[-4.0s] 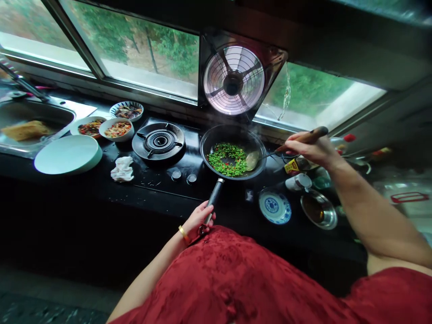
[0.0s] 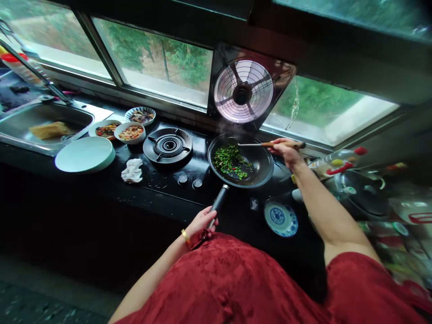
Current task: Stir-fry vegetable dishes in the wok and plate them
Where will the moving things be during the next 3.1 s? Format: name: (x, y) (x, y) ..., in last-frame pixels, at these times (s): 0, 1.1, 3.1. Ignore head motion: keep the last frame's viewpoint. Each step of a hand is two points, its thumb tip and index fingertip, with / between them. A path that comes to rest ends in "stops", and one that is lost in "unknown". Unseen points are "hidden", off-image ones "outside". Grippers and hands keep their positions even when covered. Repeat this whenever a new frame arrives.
metal spatula with wooden handle: (263, 145) (263, 147) (275, 157)
right hand: (274, 145)/(276, 144) (270, 151)/(269, 150) (286, 161)/(284, 156)

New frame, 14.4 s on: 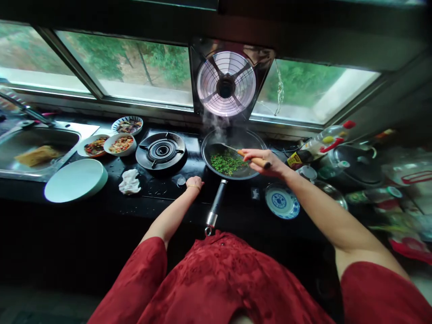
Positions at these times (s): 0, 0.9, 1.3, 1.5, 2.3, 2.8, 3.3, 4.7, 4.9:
black wok: (234, 154) (229, 151) (228, 149) (227, 149) (281, 173) (297, 183) (307, 180) (309, 174) (309, 173)
metal spatula with wooden handle: (240, 153) (260, 145) (235, 167) (239, 178) (282, 188) (312, 191) (321, 204) (336, 212) (343, 217)
left hand: (206, 182)/(200, 183) (224, 196)/(225, 196) (225, 195)/(226, 196) (225, 200)/(225, 198) (262, 235)/(256, 227) (281, 246)/(271, 237) (284, 247)/(275, 238) (281, 240)/(275, 231) (280, 237)/(275, 228)
right hand: (253, 164)/(247, 162) (262, 148)/(259, 146) (243, 189)/(233, 184) (257, 211)/(241, 202) (303, 210)/(292, 195) (331, 213)/(321, 198) (342, 224)/(329, 210) (361, 230)/(345, 216) (376, 238)/(357, 223)

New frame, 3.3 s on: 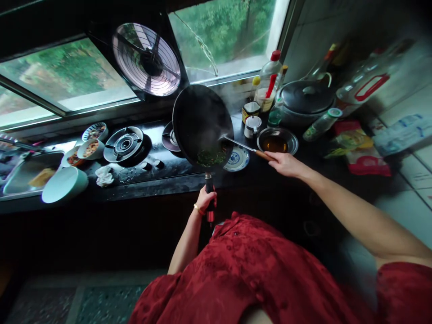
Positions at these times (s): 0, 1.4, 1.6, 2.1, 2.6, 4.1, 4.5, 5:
black wok: (203, 128) (215, 123) (216, 121) (217, 118) (214, 116) stops
metal spatula with wooden handle: (252, 149) (263, 152) (270, 155) (271, 157) (264, 153) (269, 164) (259, 142) (277, 155)
left hand: (217, 194)/(213, 189) (222, 190)/(219, 185) (222, 188)/(219, 183) (221, 187)/(218, 182) (220, 188)/(215, 184) stops
right hand: (269, 162)/(262, 152) (283, 161)/(273, 154) (294, 164)/(283, 156) (294, 168)/(282, 159) (286, 167)/(276, 156) (295, 178)/(282, 167) (282, 165)/(273, 151) (296, 175)/(288, 161)

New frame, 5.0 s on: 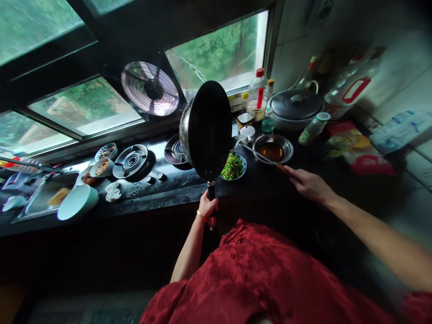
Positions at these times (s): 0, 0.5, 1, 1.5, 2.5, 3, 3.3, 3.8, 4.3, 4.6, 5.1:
black wok: (207, 130) (206, 128) (210, 127) (205, 128) (155, 181) (11, 319) outside outside (42, 200) (50, 198) (44, 199)
metal spatula with wooden handle: (271, 161) (273, 171) (277, 172) (270, 174) (225, 185) (106, 257) (62, 262) (17, 233) (16, 231) (15, 229) (8, 225)
left hand: (218, 199)/(214, 195) (219, 198)/(215, 194) (219, 195)/(216, 190) (218, 195)/(216, 190) (163, 245)/(166, 241) outside outside outside (24, 232)/(28, 230) (35, 227)/(38, 229) (27, 190)/(32, 187)
right hand: (292, 180)/(282, 166) (295, 184)/(283, 173) (300, 186)/(287, 175) (297, 190)/(283, 177) (248, 212)/(242, 205) (115, 284)/(134, 257) (62, 290)/(88, 264) (13, 253)/(35, 245) outside/(19, 250) outside/(19, 241) outside/(5, 234)

